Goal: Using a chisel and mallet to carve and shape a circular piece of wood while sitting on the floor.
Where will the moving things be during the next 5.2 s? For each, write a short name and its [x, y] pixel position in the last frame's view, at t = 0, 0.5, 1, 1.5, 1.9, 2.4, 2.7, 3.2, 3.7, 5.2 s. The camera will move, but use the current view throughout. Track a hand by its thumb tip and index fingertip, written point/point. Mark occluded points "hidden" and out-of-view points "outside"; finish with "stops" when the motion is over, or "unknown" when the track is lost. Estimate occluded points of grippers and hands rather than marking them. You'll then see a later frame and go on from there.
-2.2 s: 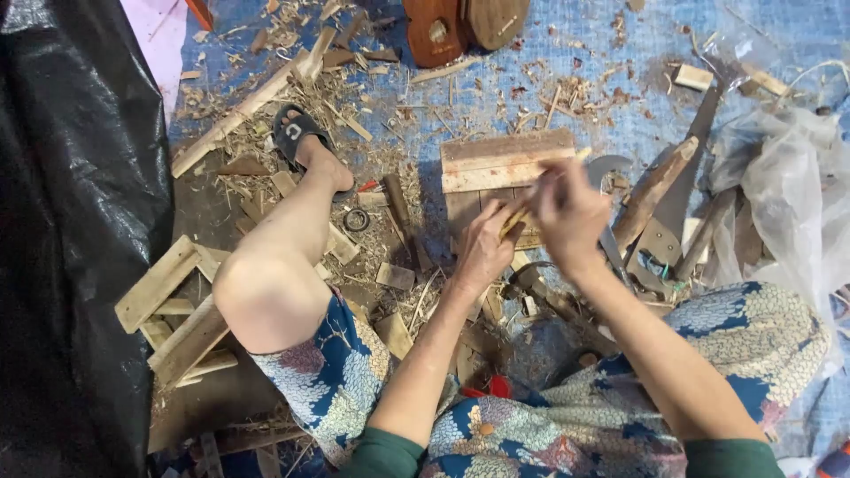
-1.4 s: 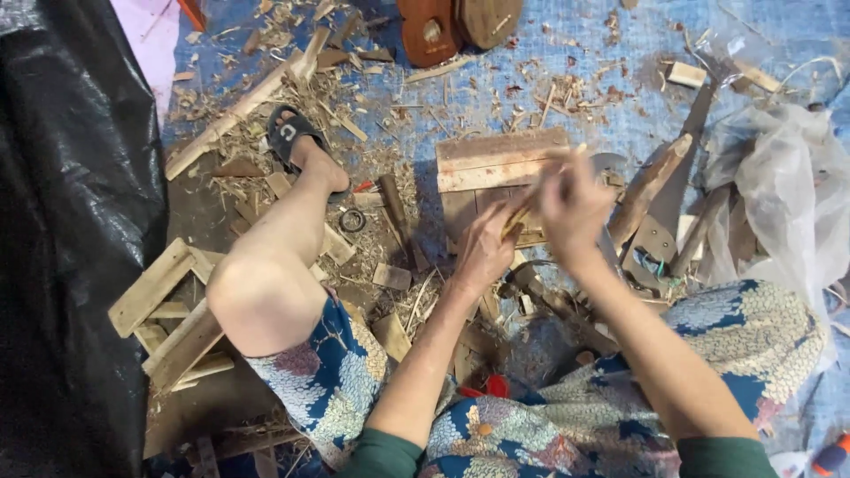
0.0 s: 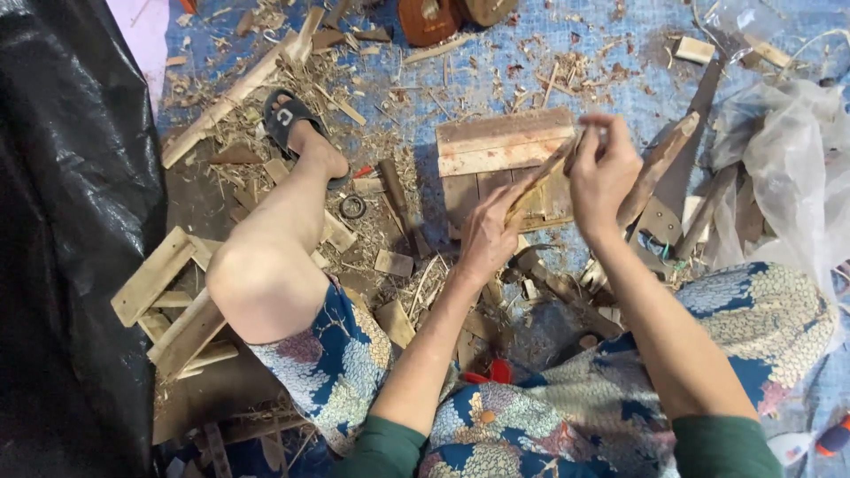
round pale wooden disc: [539, 181] [541, 177] [536, 177] [533, 164] [535, 162] [528, 177] [537, 157] [536, 177] [524, 189] [541, 174]
small piece of sandpaper: [575, 153] [583, 149] [566, 152] [589, 148] [572, 154] [531, 173] [515, 188] [565, 142] [544, 158] [587, 145]
right hand: [591, 128]/[577, 119] [590, 133]/[580, 124] [572, 130]/[561, 126] [595, 127]/[598, 118] [566, 131]/[572, 133] [540, 153]/[530, 152] [514, 172]/[508, 163] [572, 124]/[566, 121] [554, 136]/[541, 132] [592, 124]/[583, 109]

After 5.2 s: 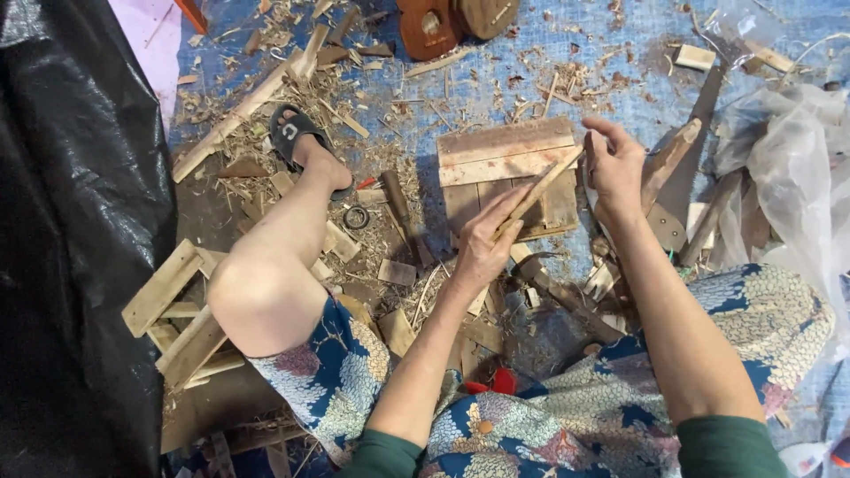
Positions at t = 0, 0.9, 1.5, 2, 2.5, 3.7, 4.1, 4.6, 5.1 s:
round pale wooden disc: [542, 186] [529, 198] [528, 184] [531, 184] [536, 198] stops
small piece of sandpaper: [587, 157] [547, 177] [578, 162] [580, 170] [561, 168] [554, 173] [569, 161] stops
left hand: [519, 220]/[528, 191] [517, 223]/[533, 184] [510, 218]/[516, 171] [513, 219]/[519, 173] [520, 222]/[535, 181] [518, 220]/[536, 181] [524, 218]/[542, 185] [521, 217]/[537, 182] [524, 214]/[537, 178]
right hand: [592, 136]/[583, 121] [561, 147]/[550, 144] [575, 152]/[564, 140] [580, 148]/[585, 149] [571, 155]/[567, 142] [571, 156]/[562, 144] [578, 146]/[566, 135] [572, 148]/[559, 136] [570, 149]/[557, 137]

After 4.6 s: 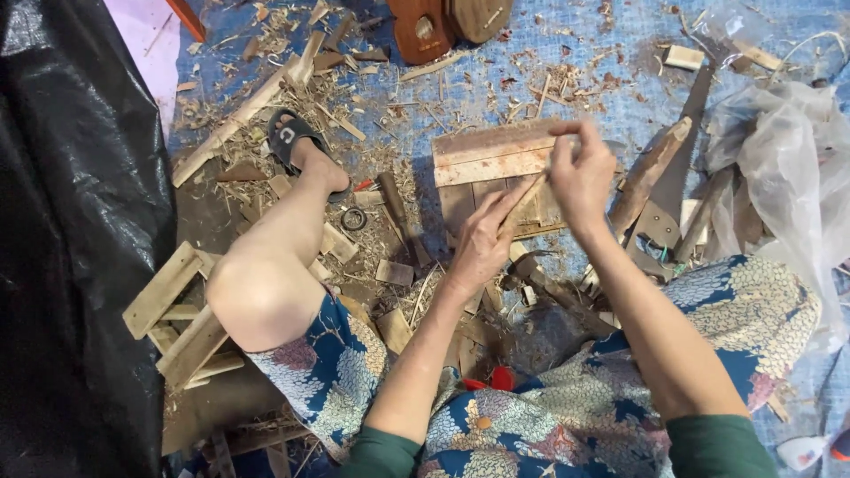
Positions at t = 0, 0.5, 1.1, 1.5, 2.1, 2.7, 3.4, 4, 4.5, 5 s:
round pale wooden disc: [531, 194] [529, 192] [528, 193] [527, 191] [520, 195] [532, 185] [499, 188] [503, 198] [520, 186] [522, 189]
small piece of sandpaper: [558, 157] [555, 153] [556, 158] [549, 159] [536, 167] [567, 152] [542, 165] [520, 176] [560, 158] [560, 153]
left hand: [515, 212]/[530, 177] [517, 209]/[529, 173] [516, 211]/[529, 177] [512, 214]/[528, 176] [511, 220]/[523, 182] [511, 216]/[526, 179] [489, 209]/[485, 171] [500, 207]/[507, 178] [506, 211]/[516, 181] [506, 216]/[517, 185]
right hand: [564, 142]/[550, 130] [562, 143]/[548, 131] [567, 146]/[555, 130] [564, 144]/[551, 130] [549, 140]/[538, 128] [577, 131]/[575, 115] [529, 161]/[516, 142] [519, 151]/[518, 135] [570, 140]/[558, 125] [570, 130]/[558, 117]

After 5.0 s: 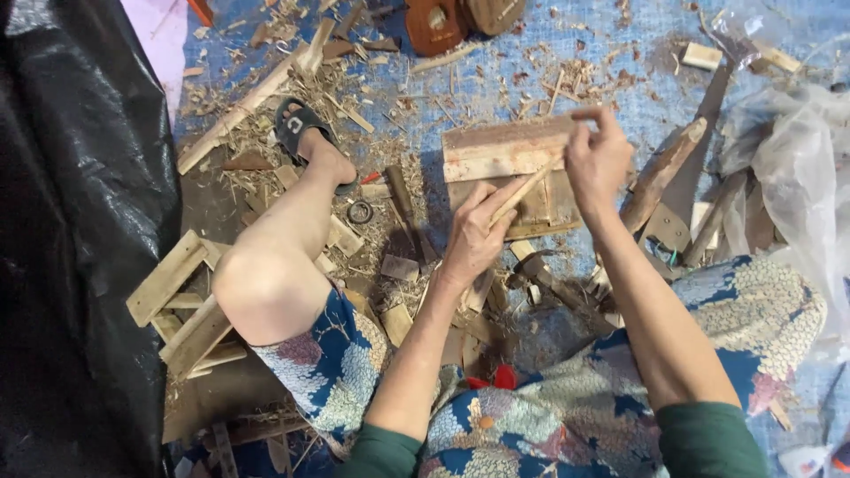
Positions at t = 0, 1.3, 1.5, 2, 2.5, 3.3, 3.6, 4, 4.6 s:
round pale wooden disc: [529, 185] [523, 186] [516, 181] [501, 178] [454, 167] [393, 139] [293, 121] [21, 189] [184, 118]
small piece of sandpaper: [568, 150] [564, 152] [560, 162] [550, 182] [542, 199] [543, 240] [554, 250] [563, 237] [567, 226]
left hand: [512, 212]/[524, 181] [510, 209]/[520, 181] [508, 204]/[512, 174] [475, 176]/[455, 152] [433, 176]/[409, 157] [373, 166]/[344, 145] [280, 162]/[221, 145] [16, 156]/outside [141, 86]/[92, 31]
right hand: [579, 127]/[567, 113] [577, 132]/[562, 121] [550, 154]/[538, 117] [557, 151]/[568, 120] [555, 182]/[556, 160] [546, 232]/[547, 221] [558, 243]/[559, 236] [568, 226]/[576, 222] [580, 220]/[583, 215]

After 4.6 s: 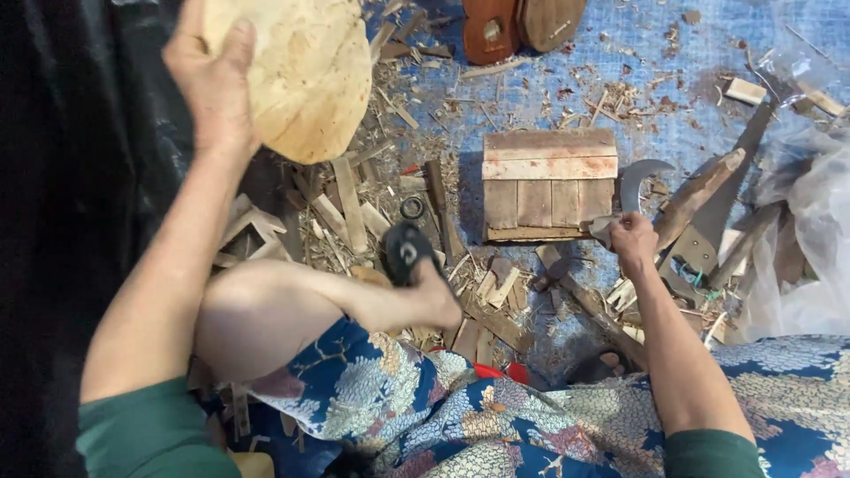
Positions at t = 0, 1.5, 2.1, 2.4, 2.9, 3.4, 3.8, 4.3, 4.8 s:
round pale wooden disc: [292, 66] [414, 88] [538, 149] [546, 153] stops
small piece of sandpaper: [603, 228] [644, 208] [652, 265] [652, 267] [664, 275] [679, 284] stops
wooden-handled chisel: [441, 208] [441, 208] [441, 208] [441, 208] [432, 190] [436, 151] [454, 104] [467, 90] [480, 92]
long-handled claw hammer: [594, 308] [594, 308] [594, 308] [594, 308] [594, 308] [594, 308] [601, 308] [682, 256] [636, 304]
left hand: [251, 36]/outside [368, 89]/[366, 78] [487, 133]/[485, 125] [490, 134]/[494, 122] [436, 211]/[419, 194] [445, 159]/[414, 149] [455, 107]/[453, 110] [476, 94]/[470, 91] [484, 96]/[477, 92]
right hand: [616, 225]/[618, 221] [658, 219]/[660, 211] [667, 276]/[667, 268] [670, 276]/[670, 270] [685, 290]/[704, 283] [601, 253]/[602, 251] [567, 301]/[571, 293] [617, 261]/[588, 235] [598, 297]/[615, 283]

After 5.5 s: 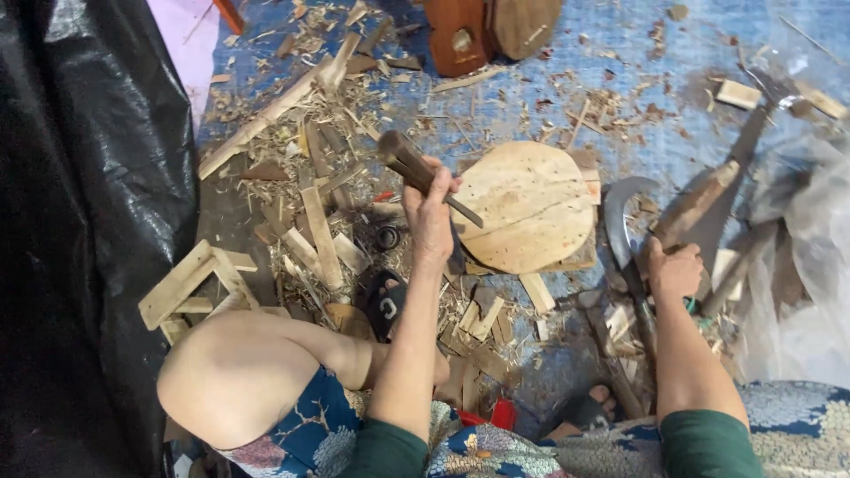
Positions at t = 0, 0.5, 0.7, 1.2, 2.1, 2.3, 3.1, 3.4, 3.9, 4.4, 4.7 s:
wooden-handled chisel: [428, 179] [438, 118] [415, 143] [507, 215] [525, 240] [495, 233] [494, 222] [507, 221] [523, 231] [548, 234] [546, 242]
thick wooden club mallet: [691, 212] [690, 219] [734, 208] [737, 223] [650, 285] [669, 260] [637, 219] [628, 231] [615, 258] [660, 258] [633, 276]
left hand: [446, 172]/[439, 164] [485, 175]/[478, 162] [503, 177]/[496, 169] [583, 206]/[576, 196] [593, 199]/[582, 200] [586, 187]/[571, 189] [592, 192]/[573, 195] [595, 194]/[578, 202] [597, 209]/[588, 208] [604, 225]/[605, 212] [596, 229]/[599, 225]
right hand: [654, 240]/[688, 254] [654, 238]/[694, 254] [696, 225]/[743, 232] [714, 233]/[764, 197] [624, 282]/[658, 270] [635, 270]/[686, 256] [627, 253]/[698, 220] [625, 261]/[685, 224] [618, 276]/[654, 241] [644, 270]/[703, 247] [617, 289]/[670, 263]

